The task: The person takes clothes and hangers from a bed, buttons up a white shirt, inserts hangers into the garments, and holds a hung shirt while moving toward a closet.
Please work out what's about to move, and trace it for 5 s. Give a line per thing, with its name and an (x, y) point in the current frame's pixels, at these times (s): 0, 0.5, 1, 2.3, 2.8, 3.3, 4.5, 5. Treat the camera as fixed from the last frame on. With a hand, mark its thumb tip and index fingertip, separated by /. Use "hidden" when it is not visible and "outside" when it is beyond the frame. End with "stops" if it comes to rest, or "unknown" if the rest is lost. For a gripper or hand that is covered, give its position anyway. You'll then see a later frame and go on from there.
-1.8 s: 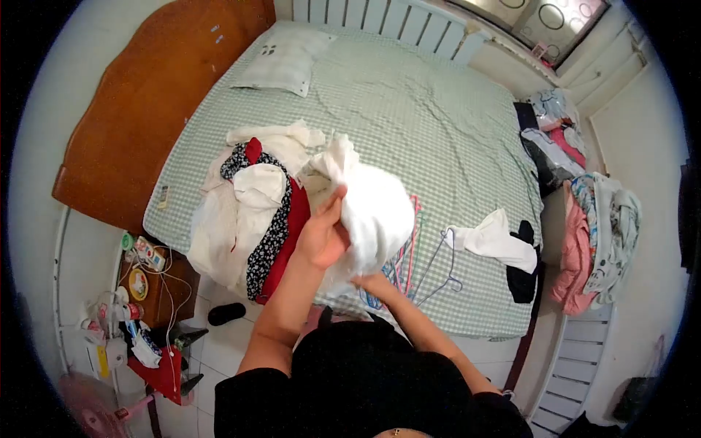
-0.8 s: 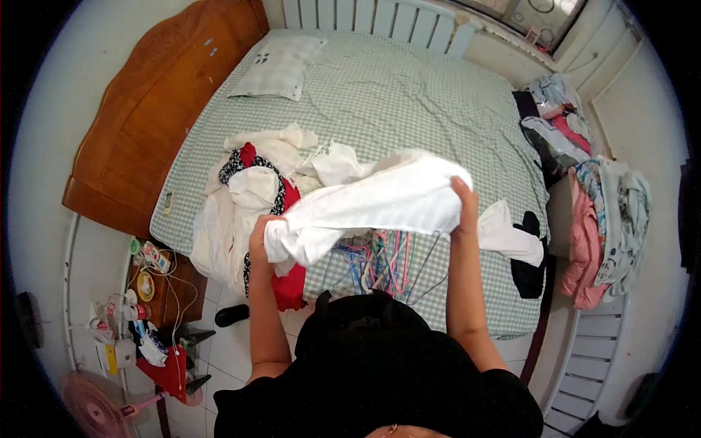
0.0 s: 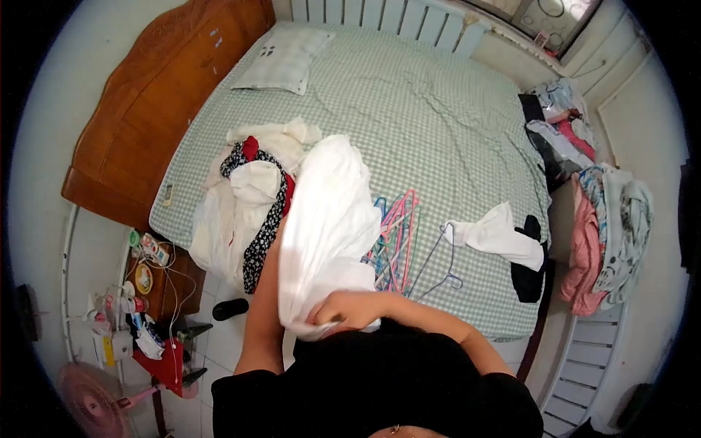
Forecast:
white strappy dress: (329, 230) (352, 230) (363, 212) (337, 164) (344, 166) (354, 171) (382, 167) (359, 151)
purple wire hanger: (440, 268) (440, 268) (440, 268) (440, 268) (440, 268) (440, 268) (502, 229) (422, 252)
left hand: (302, 210)/(311, 207) (363, 294)/(377, 289) (340, 258)/(351, 240) (358, 248)/(370, 223) (351, 233)/(352, 230) (343, 232)/(348, 230) (358, 197)/(363, 196) (354, 170)/(352, 174)
right hand: (330, 331)/(322, 324) (377, 214)/(392, 209) (386, 165)/(380, 160) (348, 237)/(345, 231) (393, 206)/(389, 195) (374, 242)/(371, 237) (470, 271)/(482, 267) (440, 262)/(432, 258)

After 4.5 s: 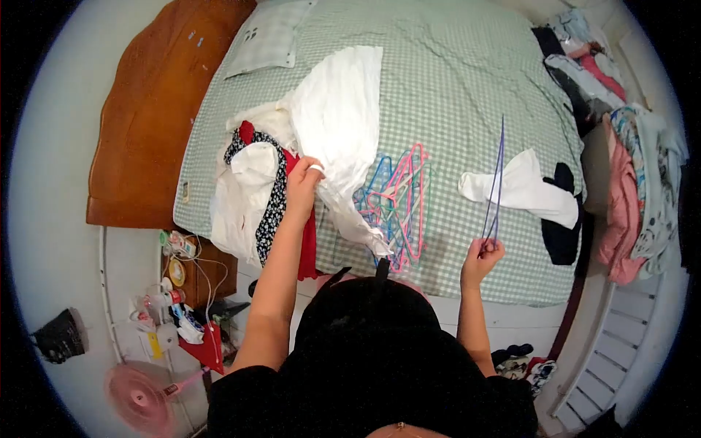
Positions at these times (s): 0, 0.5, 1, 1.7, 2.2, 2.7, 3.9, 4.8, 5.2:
white strappy dress: (340, 131) (339, 113) (335, 109) (327, 107) (336, 114) (343, 122) (343, 135) (338, 135) outside
purple wire hanger: (495, 192) (384, 229) (380, 205) (365, 181) (356, 192) (382, 121) (386, 136) (346, 226) (337, 147)
left hand: (318, 170)/(323, 167) (304, 143)/(305, 147) (284, 143)/(292, 146) (275, 143)/(279, 145) (254, 138)/(265, 145) (278, 167)/(262, 154) (310, 233)/(323, 234) (312, 244)/(318, 238) (289, 232)/(288, 227)
right hand: (474, 238)/(490, 234) (412, 238)/(405, 232) (397, 212)/(391, 208) (391, 194)/(386, 191) (384, 189)/(379, 191) (412, 169)/(397, 161) (375, 129)/(365, 120) (329, 203)/(335, 209) outside

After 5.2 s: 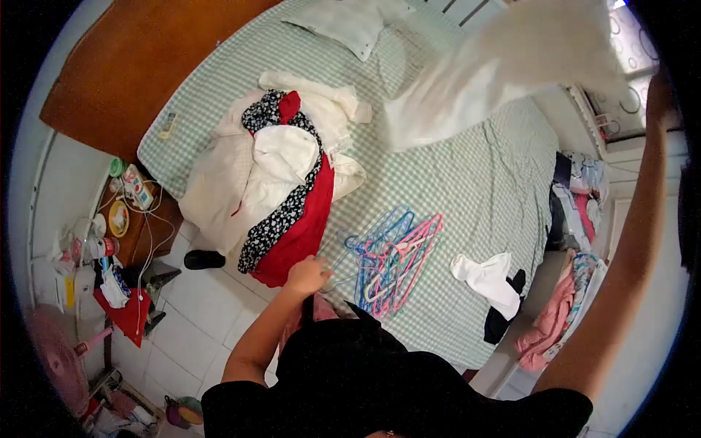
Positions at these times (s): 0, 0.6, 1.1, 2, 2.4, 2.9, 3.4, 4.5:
white strappy dress: (504, 71) (450, 73) (439, 103) stops
purple wire hanger: (416, 214) (421, 124) (402, 182) stops
cream skirt: (282, 162) (282, 162) (288, 158) (422, 248) (449, 304) (481, 236) (330, 159) (317, 229)
left hand: (331, 273)/(324, 263) (288, 190)/(276, 177) (280, 164)/(273, 160) (389, 262)/(372, 216) (432, 299)/(439, 270) (286, 168)/(294, 115) (292, 254)/(280, 240) (238, 289)/(236, 268)
right hand: (605, 78)/(604, 71) (416, 131)/(416, 122) (343, 212)/(348, 208) (458, 240)/(448, 225) (475, 276)/(464, 262) (562, 283)/(567, 250) (344, 263)/(344, 256) (337, 337)/(337, 316)

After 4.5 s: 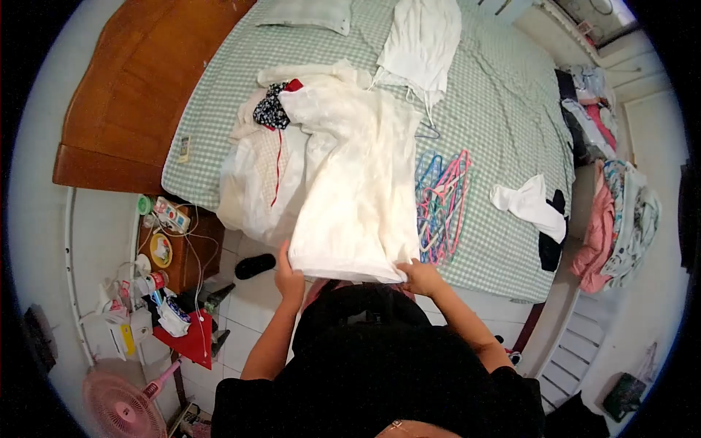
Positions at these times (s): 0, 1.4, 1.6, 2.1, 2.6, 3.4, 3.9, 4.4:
cream skirt: (356, 186) (334, 138) (339, 154) (352, 151) (390, 153) (390, 142) (407, 134) (423, 118)
green hanger: hidden hidden hidden hidden (446, 211) (498, 187) (462, 204) (472, 199)
left hand: (296, 263)/(289, 243) (272, 204)/(268, 185) (282, 233)/(276, 224) (305, 221)/(300, 213) (345, 208)/(336, 187) (341, 177)/(336, 168) (390, 120)/(384, 107) (455, 129)/(460, 113)
right hand: (403, 285)/(397, 265) (395, 209)/(390, 201) (387, 240)/(386, 236) (407, 237)/(406, 233) (437, 241)/(442, 236) (493, 219)/(495, 216) (485, 226)/(482, 216) (475, 224)/(475, 211)

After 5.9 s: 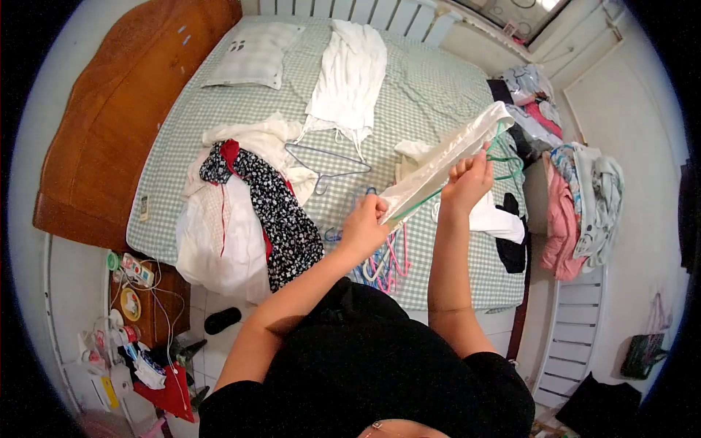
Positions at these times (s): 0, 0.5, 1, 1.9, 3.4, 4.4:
cream skirt: (440, 166) (403, 185) (388, 138) (342, 21) (348, 88) (348, 88)
green hanger: (466, 173) (414, 185) (415, 202) (353, 36) (338, 155) (338, 155)
white embroidered shirt: (271, 142) (271, 142) (271, 142) (271, 142) (291, 124) (297, 161)
left hand: (385, 221)/(380, 210) (379, 216)/(372, 201) (343, 212)/(346, 200) (271, 197)/(270, 191) (312, 220)/(313, 223) (268, 147)/(272, 147)
right hand: (480, 151)/(481, 141) (431, 201)/(422, 189) (435, 207)/(432, 206) (354, 37)/(354, 36) (316, 164)/(313, 168) (323, 151)/(312, 138)

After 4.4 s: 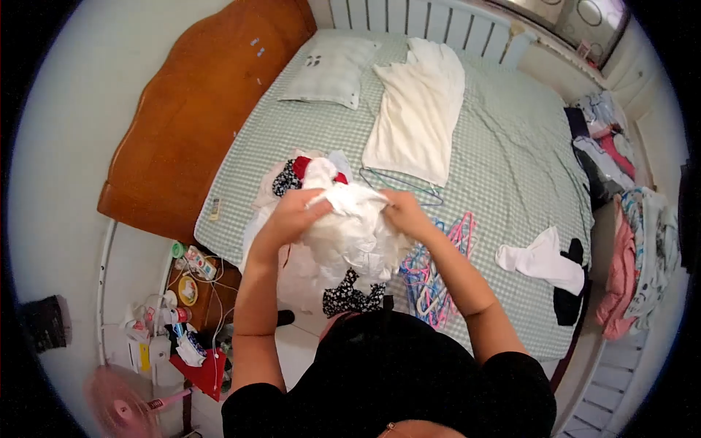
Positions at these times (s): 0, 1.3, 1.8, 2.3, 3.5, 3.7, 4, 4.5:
white embroidered shirt: (350, 228) (366, 117) (358, 153) (384, 217) (342, 236) (339, 246) (332, 270) (364, 260)
left hand: (327, 204)/(333, 201) (212, 92)/(217, 82) (229, 120)/(268, 118) (378, 194)/(417, 199) (345, 248)/(363, 221) (326, 297)/(330, 262) (322, 311)/(325, 281) (320, 245)/(346, 246)
right hand: (386, 202)/(375, 189) (483, 59)/(485, 83) (474, 44)/(462, 66) (302, 147)/(322, 133) (298, 319)/(302, 312) (296, 315)/(286, 297) (328, 258)/(326, 226) (418, 214)/(421, 226)

